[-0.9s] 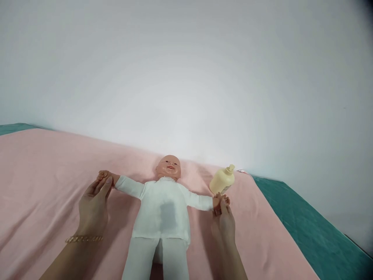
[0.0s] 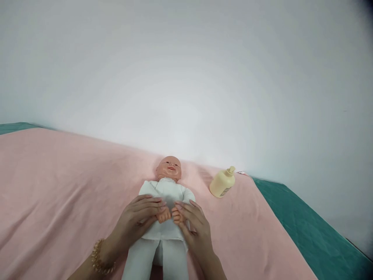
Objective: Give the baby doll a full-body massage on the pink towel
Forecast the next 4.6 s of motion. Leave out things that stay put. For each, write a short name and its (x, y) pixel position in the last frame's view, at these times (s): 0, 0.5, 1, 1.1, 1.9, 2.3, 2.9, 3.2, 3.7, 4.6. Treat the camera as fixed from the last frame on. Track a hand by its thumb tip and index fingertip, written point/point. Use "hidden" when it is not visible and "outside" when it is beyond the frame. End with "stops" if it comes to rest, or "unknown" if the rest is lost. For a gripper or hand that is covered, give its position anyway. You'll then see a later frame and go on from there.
right hand: (181, 218)/(176, 209) (221, 197)/(217, 194) (222, 197)/(218, 193) (220, 197)/(220, 191) (180, 216)/(179, 206) (218, 196)/(217, 192) (221, 198)/(221, 197) (205, 202)/(210, 194) (176, 220)/(172, 210) (220, 200)/(217, 201)

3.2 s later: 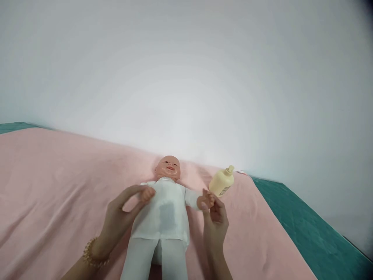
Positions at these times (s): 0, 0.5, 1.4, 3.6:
left hand: (146, 198)/(146, 188) (158, 214)/(166, 211) (108, 182)/(110, 184) (123, 180)/(124, 177)
right hand: (204, 202)/(209, 193) (175, 220)/(171, 209) (220, 200)/(217, 200) (215, 197)/(215, 191)

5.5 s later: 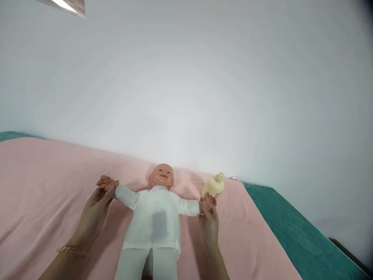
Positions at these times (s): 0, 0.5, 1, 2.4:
baby doll in white clothes: (154, 225) (159, 207) (158, 208) (161, 212)
left hand: (114, 185)/(115, 181) (143, 171)/(136, 166) (142, 176)/(144, 174) (130, 180)/(128, 177)
right hand: (205, 202)/(205, 194) (195, 180)/(193, 175) (187, 181)/(182, 179) (206, 199)/(201, 192)

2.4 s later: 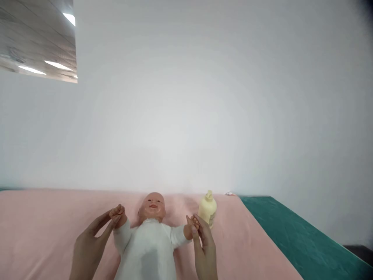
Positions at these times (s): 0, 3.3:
baby doll in white clothes: (149, 250) (150, 232)
left hand: (114, 219)/(113, 215) (115, 213)/(110, 208)
right hand: (194, 223)/(191, 217) (186, 213)/(188, 207)

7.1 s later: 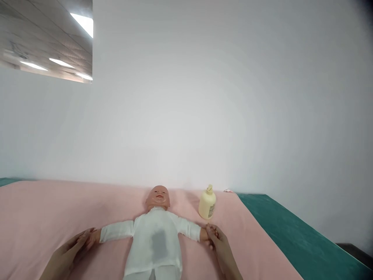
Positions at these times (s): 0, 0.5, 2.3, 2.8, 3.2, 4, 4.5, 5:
right hand: (207, 224)/(205, 227) (211, 224)/(210, 221) (154, 189)/(153, 189) (205, 226)/(205, 229) (209, 225)/(207, 228) (168, 195)/(170, 194) (154, 189)/(155, 188) (166, 193)/(167, 192)

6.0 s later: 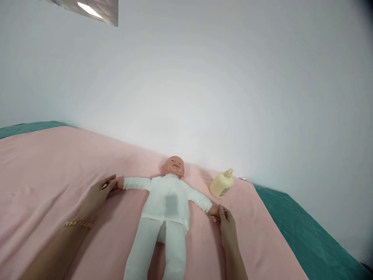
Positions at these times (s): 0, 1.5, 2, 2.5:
right hand: (177, 159)/(178, 159) (218, 206)/(218, 203) (220, 207)/(219, 203) (218, 195)/(220, 185)

